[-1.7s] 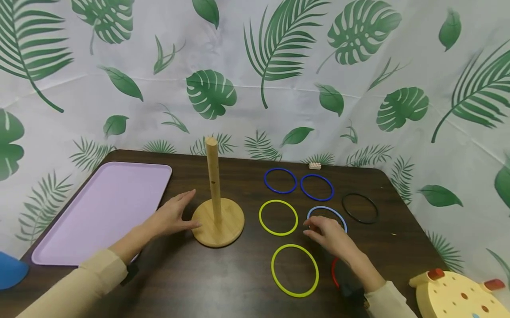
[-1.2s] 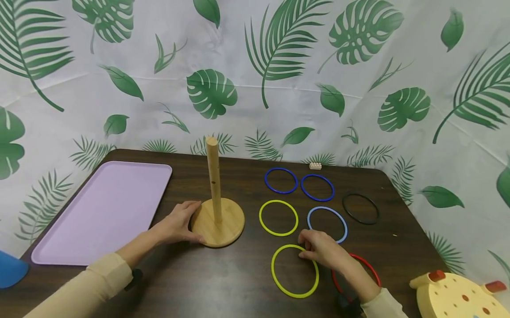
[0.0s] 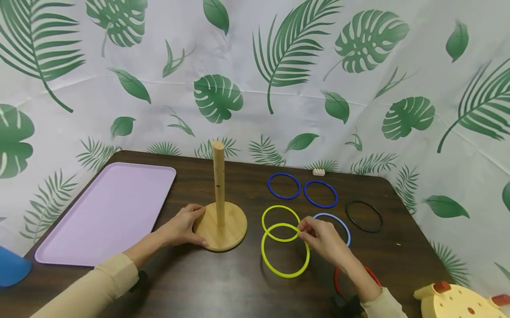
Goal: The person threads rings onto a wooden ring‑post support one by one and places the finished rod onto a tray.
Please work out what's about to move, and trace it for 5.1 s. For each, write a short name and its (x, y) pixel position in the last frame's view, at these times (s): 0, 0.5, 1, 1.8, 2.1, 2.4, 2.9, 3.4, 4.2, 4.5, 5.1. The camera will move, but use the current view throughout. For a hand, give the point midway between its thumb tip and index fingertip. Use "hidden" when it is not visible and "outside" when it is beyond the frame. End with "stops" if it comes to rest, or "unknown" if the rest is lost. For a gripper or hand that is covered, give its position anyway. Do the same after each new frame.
yellow plastic ring: (285, 250) (277, 194) (257, 167) (219, 166) (220, 181) (226, 208) (226, 224) (224, 224) stops
right hand: (301, 234) (297, 185) (279, 158) (243, 156) (242, 171) (244, 196) (244, 209) (242, 211) (240, 213) (241, 212) (278, 201)

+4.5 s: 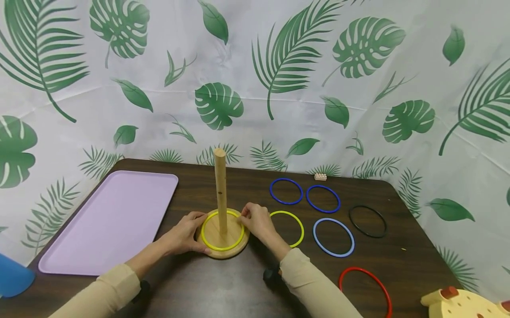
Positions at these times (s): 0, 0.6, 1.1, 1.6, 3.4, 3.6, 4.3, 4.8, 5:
yellow plastic ring: (284, 230) (284, 230) (285, 229) (282, 230) (229, 166) (221, 170) (227, 217) (226, 227) (225, 228)
right hand: (243, 217) (280, 206) (296, 214) (297, 218) (251, 160) (245, 164) (246, 207) (244, 217) (243, 217)

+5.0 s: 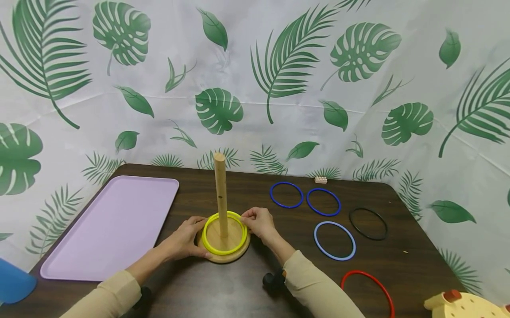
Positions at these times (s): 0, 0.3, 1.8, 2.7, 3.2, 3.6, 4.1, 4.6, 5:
right hand: (244, 220) (243, 220) (244, 219) (289, 194) (301, 189) (302, 189) (300, 188) stops

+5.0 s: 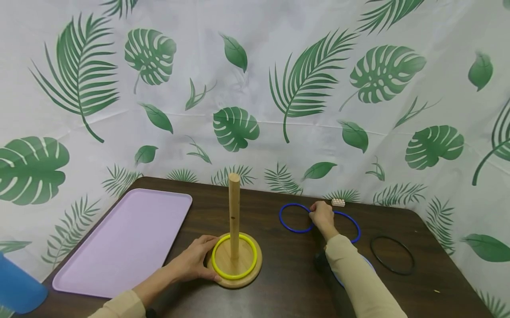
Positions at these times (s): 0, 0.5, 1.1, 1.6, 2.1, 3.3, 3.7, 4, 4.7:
dark blue plastic ring: (297, 218) (297, 218) (293, 195) (272, 182) (245, 187) (235, 252) stops
right hand: (315, 213) (315, 211) (308, 192) (288, 175) (263, 176) (253, 235) (252, 237) stops

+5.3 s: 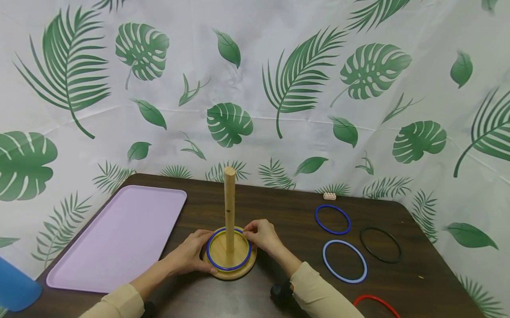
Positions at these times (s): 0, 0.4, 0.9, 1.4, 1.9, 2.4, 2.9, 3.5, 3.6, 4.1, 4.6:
red plastic ring: (377, 314) (377, 314) (377, 314) (377, 314) (377, 314) (377, 314) outside (360, 317) (356, 316) (327, 281) (300, 220)
right hand: (246, 234) (247, 232) (260, 231) (296, 235) (348, 255) (371, 284) (372, 293) (365, 295) (361, 293) (337, 260) (313, 205)

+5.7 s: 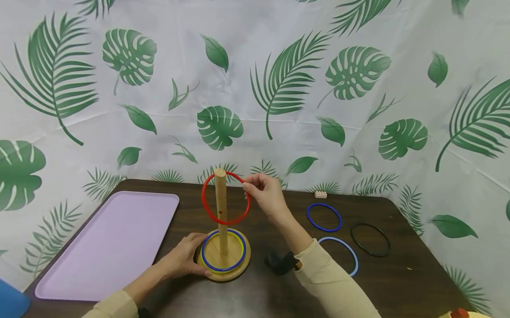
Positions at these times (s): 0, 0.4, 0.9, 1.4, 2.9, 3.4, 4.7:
red plastic ring: (226, 198) (227, 232) (223, 246) stops
right hand: (245, 185) (245, 217) (241, 229) (240, 231) (253, 225) (278, 223) (347, 241)

